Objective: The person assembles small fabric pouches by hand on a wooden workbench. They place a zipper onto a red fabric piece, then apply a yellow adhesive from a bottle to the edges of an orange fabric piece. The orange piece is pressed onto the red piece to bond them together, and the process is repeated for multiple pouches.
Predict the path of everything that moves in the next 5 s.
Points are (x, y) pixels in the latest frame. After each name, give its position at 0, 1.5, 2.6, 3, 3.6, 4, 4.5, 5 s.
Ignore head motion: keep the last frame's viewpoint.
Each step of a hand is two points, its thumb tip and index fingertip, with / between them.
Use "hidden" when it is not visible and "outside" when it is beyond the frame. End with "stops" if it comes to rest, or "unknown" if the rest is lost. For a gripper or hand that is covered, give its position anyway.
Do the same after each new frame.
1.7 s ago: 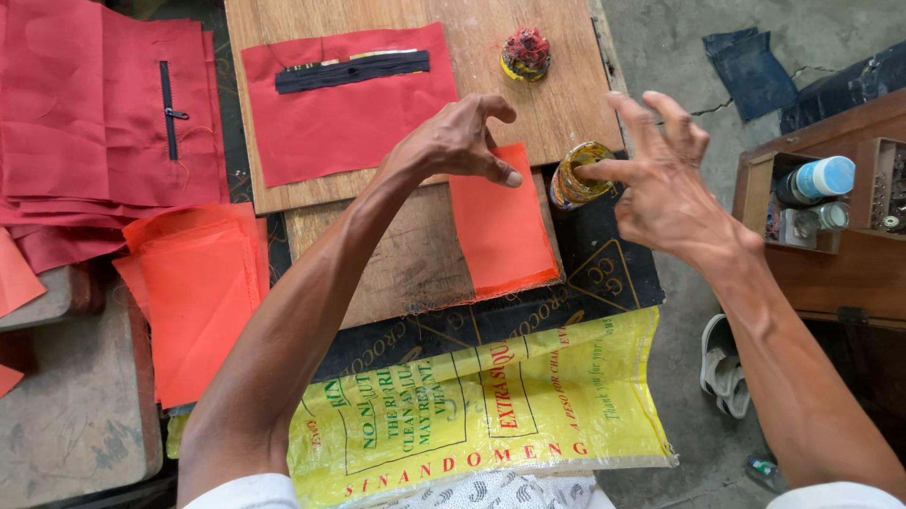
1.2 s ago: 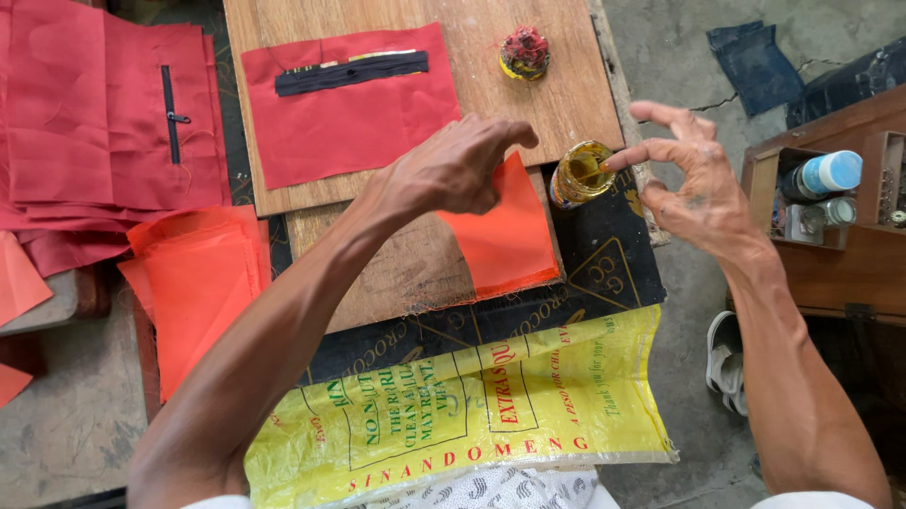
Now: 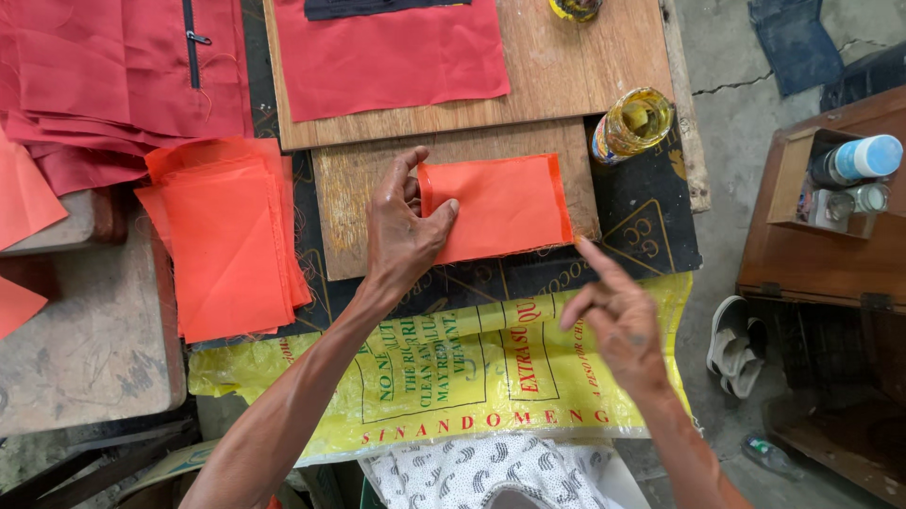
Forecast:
orange fabric rectangle: (495, 208) (492, 228) (492, 228) (492, 228) (492, 228) (492, 228) (491, 231) (515, 229)
left hand: (452, 203)/(422, 147) (442, 208)/(417, 139) (439, 210)/(418, 140) (439, 211)/(419, 142) (438, 210)/(421, 141) (438, 212)/(421, 147) (438, 215)/(421, 145) (473, 252)/(456, 160)
right hand: (588, 311)/(587, 246) (503, 358)/(474, 269) (529, 347)/(493, 272) (496, 348)/(455, 273) (604, 324)/(581, 253) (548, 340)/(576, 253) (537, 319)/(532, 243) (517, 296)/(575, 202)

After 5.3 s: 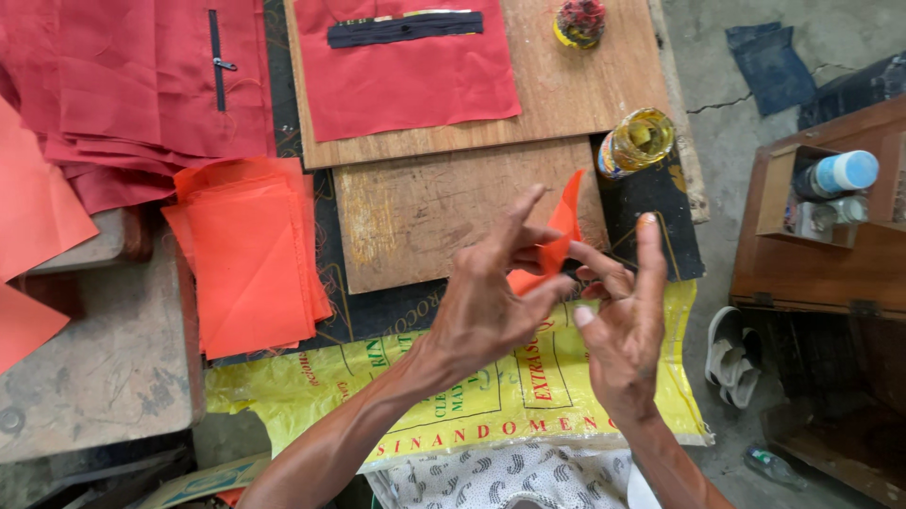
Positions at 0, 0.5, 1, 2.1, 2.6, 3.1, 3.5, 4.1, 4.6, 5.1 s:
orange fabric rectangle: (555, 247) (619, 252) (654, 191) (419, 60) (417, 89) (415, 96) (414, 97) (420, 100) stops
left hand: (565, 288)/(535, 182) (643, 303)/(614, 212) (438, 175)/(430, 134) (351, 40)/(323, 9) (352, 57)/(324, 27) (351, 61)/(321, 31) (351, 64)/(321, 35) (353, 62)/(319, 23) (344, 72)/(305, 28) (338, 77)/(321, 11)
right hand: (577, 313)/(650, 222) (644, 279)/(729, 232) (687, 184)/outside (457, 21)/outside (470, 47)/outside (473, 49)/outside (486, 52)/outside (483, 61)/outside (473, 76)/outside (474, 84)/outside

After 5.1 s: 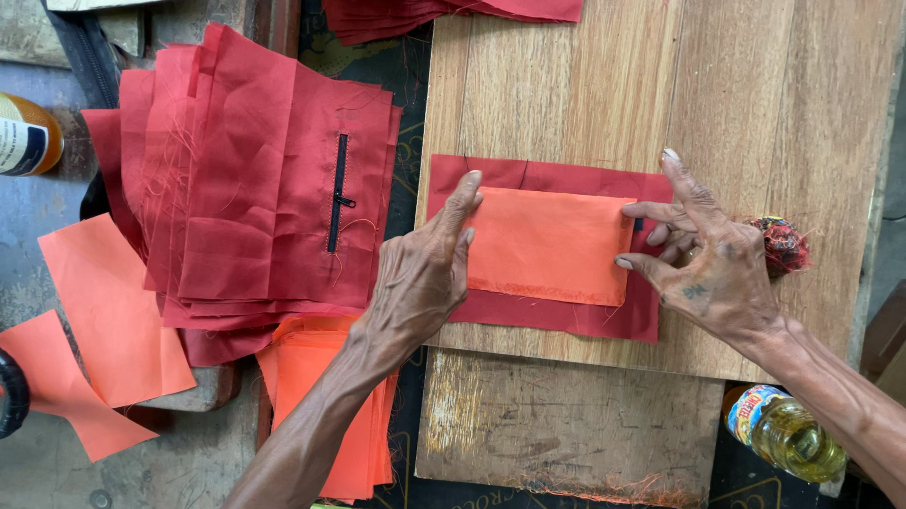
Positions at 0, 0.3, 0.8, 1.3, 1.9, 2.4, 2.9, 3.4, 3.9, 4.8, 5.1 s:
left hand: (467, 231)/(470, 165) (479, 255)/(456, 162) (478, 279)/(467, 176) (427, 146)/(411, 88) (597, 68)/(606, 2) (648, 87)/(677, 23) (561, 68)/(559, 9) (589, 282)/(596, 175) (581, 291)/(594, 189) (587, 285)/(602, 182) (584, 289)/(600, 184)
right hand: (626, 262)/(677, 151) (623, 274)/(677, 150) (621, 297)/(660, 163) (628, 295)/(670, 161) (625, 295)/(688, 153) (623, 293)/(692, 149) (629, 296)/(699, 151) (624, 296)/(692, 156) (670, 266)/(712, 150) (677, 203)/(740, 117) (646, 189)/(708, 133)

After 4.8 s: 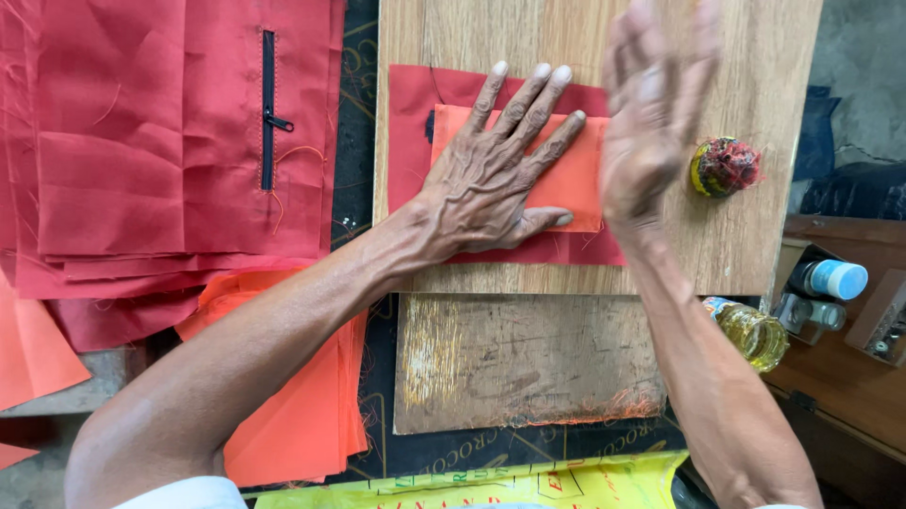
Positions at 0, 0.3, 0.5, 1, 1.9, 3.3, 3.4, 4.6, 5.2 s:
orange fabric rectangle: (521, 168) (521, 168) (521, 168) (521, 168) (521, 168) (504, 145) (502, 145) outside outside
red fabric panel with black zipper: (512, 165) (512, 165) (512, 165) (512, 165) (512, 165) (499, 151) (499, 149) outside outside
left hand: (568, 222)/(581, 113) (566, 227)/(579, 114) (564, 228)/(580, 117) (563, 228)/(577, 113) (547, 115)/outside (476, 55)/(445, 53) (488, 63)/(452, 55) outside (703, 139)/(730, 55)
right hand: (672, 125)/(728, 35) (642, 112)/(697, 53) (650, 117)/(713, 63) (630, 127)/(695, 80) (645, 112)/(691, 70) (595, 190)/(631, 128) (594, 190)/(628, 131) (623, 160)/(661, 109) (646, 165)/(569, 117)

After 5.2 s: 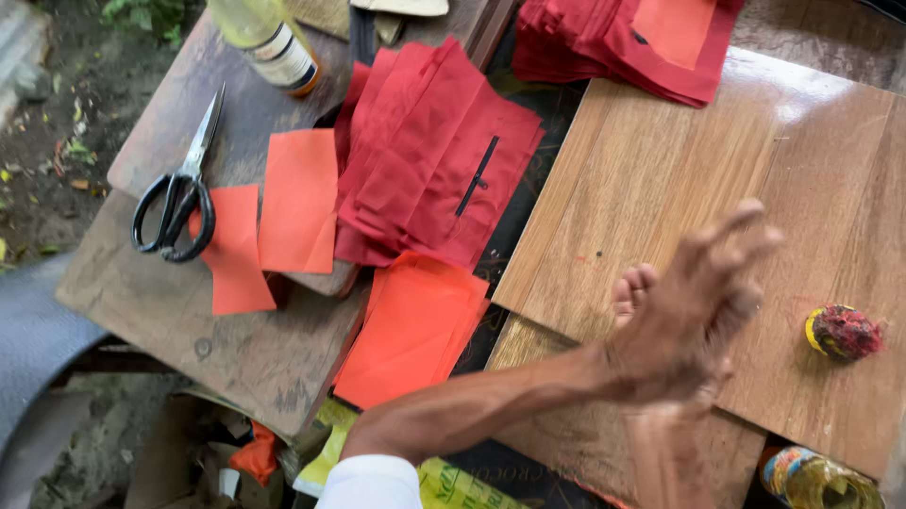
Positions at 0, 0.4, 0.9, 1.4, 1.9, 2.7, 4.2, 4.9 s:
creased red fabric panel with black zipper: (453, 156) (453, 156) (428, 154) (417, 142) (628, 383) (635, 345) (626, 339) (626, 339)
left hand: (758, 286)/(770, 230) (533, 236)/(546, 208) (466, 197)/(457, 198) (390, 136)/(387, 129) (574, 297)/(590, 288) (574, 354)/(591, 330) (580, 361)/(588, 345) (582, 366)/(588, 356)
right hand: (724, 310)/(668, 263) (668, 265)/(696, 236) (626, 311)/(658, 274) (604, 305)/(653, 263) (713, 356)/(725, 245) (701, 317)/(705, 259) (602, 259)/(662, 190) (601, 275)/(653, 190)

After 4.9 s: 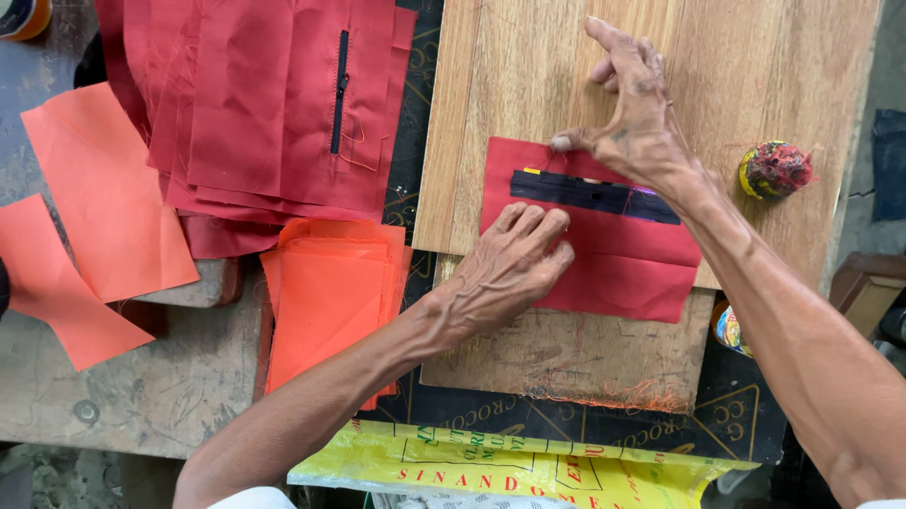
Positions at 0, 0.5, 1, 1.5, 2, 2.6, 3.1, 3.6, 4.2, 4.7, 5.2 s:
creased red fabric panel with black zipper: (592, 230) (592, 230) (592, 230) (592, 230) (592, 230) (592, 230) (585, 226) (593, 199) (576, 204) stops
left hand: (546, 266)/(550, 253) (547, 273)/(565, 257) (548, 272)/(571, 253) (552, 274)/(573, 255) (544, 274)/(576, 252) (565, 267)/(571, 252) (530, 210)/(534, 201) (517, 227)/(515, 207) (507, 234)/(521, 219) (361, 252)/(363, 240) (371, 331)/(357, 323)
right hand: (544, 151)/(591, 21) (572, 138)/(614, 27) (607, 84)/outside (563, 198)/(623, 32) (555, 165)/(625, 19) (528, 171)/(619, 32) (666, 91)/(735, 2) (623, 182)/(657, 118) (683, 190)/(652, 122) (702, 242)/(745, 155) (596, 342)/(625, 261)

